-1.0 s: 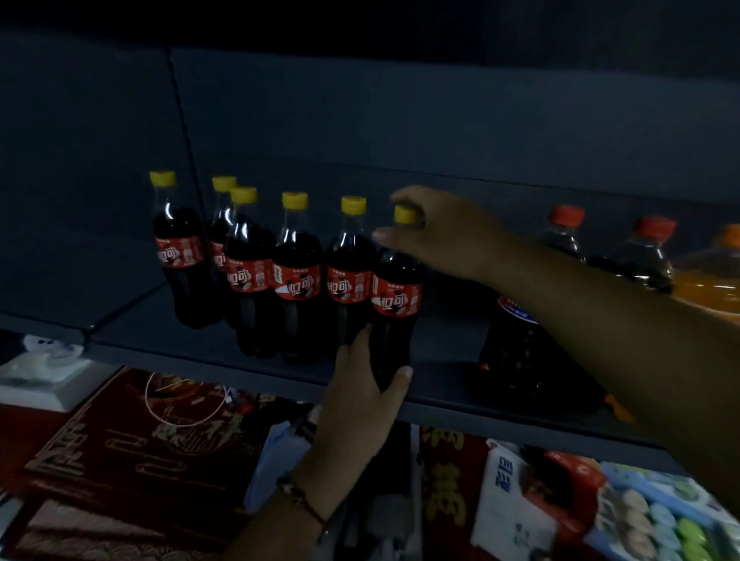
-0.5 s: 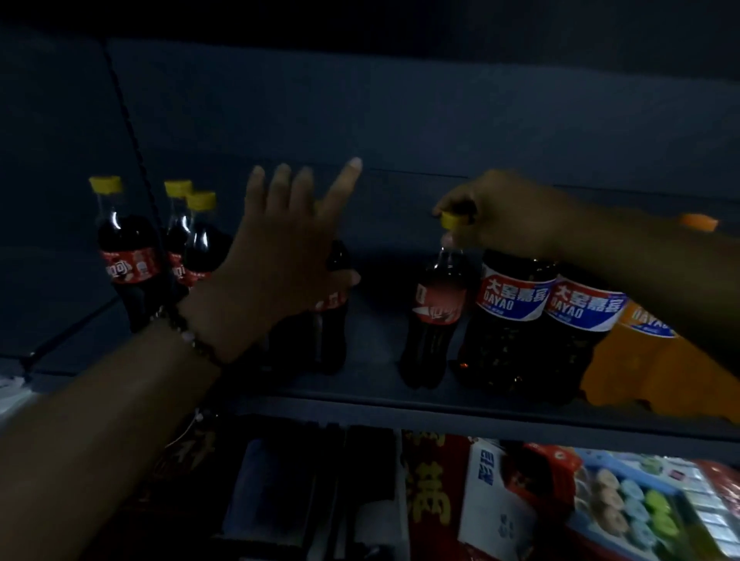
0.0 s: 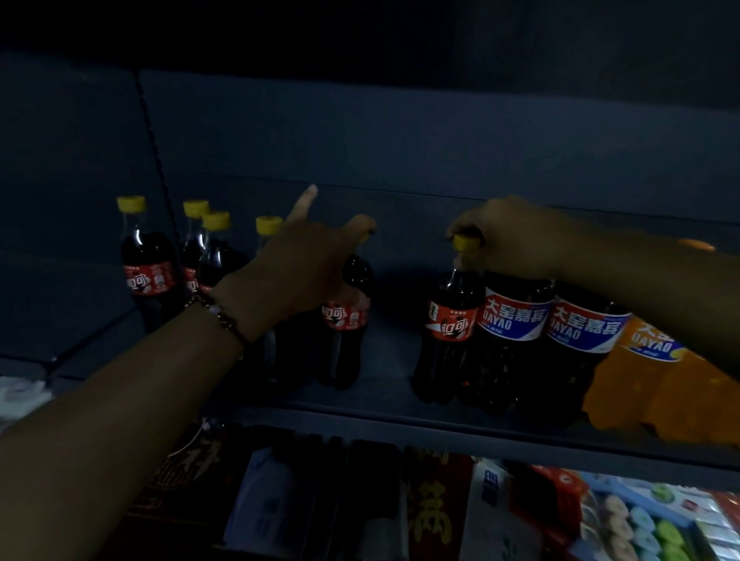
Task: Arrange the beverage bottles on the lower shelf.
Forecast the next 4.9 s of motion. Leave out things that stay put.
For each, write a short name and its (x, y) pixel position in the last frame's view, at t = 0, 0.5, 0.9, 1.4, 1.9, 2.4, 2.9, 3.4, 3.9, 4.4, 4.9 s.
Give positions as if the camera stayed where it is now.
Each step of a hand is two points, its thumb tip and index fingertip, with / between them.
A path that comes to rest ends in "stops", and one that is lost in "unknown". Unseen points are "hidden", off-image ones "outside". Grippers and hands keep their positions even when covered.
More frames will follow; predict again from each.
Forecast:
small cola bottle with yellow cap: (346, 310) (372, 310) (366, 314) (392, 315) stops
small cola bottle with yellow cap: (273, 305) (273, 305) (273, 305) (273, 305) (273, 305) (281, 305) (349, 313) stops
small cola bottle with yellow cap: (223, 294) (223, 294) (223, 294) (223, 294) (223, 294) (230, 298) (294, 302) (304, 303) stops
small cola bottle with yellow cap: (195, 275) (195, 275) (195, 275) (195, 275) (195, 275) (195, 275) (195, 275) (195, 275) (207, 282) (253, 299) (253, 298)
left hand: (365, 301)/(368, 224) (397, 300)/(352, 224) (382, 377)/(353, 330) (406, 379)/(376, 335) (347, 385)/(312, 338) (252, 366)/(212, 334) (304, 368)/(279, 334) (312, 370)/(280, 332) (243, 325)/(203, 313) (270, 350)/(251, 326) (185, 323)/(124, 316)
right hand: (453, 261)/(444, 233) (450, 258)/(444, 233) (452, 259)/(445, 229) (450, 260)/(441, 218) (384, 241)/(371, 179) (271, 256)/(272, 239) (334, 260)/(341, 252) (330, 259)/(327, 224) (283, 249)/(277, 221) (282, 250)/(273, 212) (285, 250)/(274, 207)

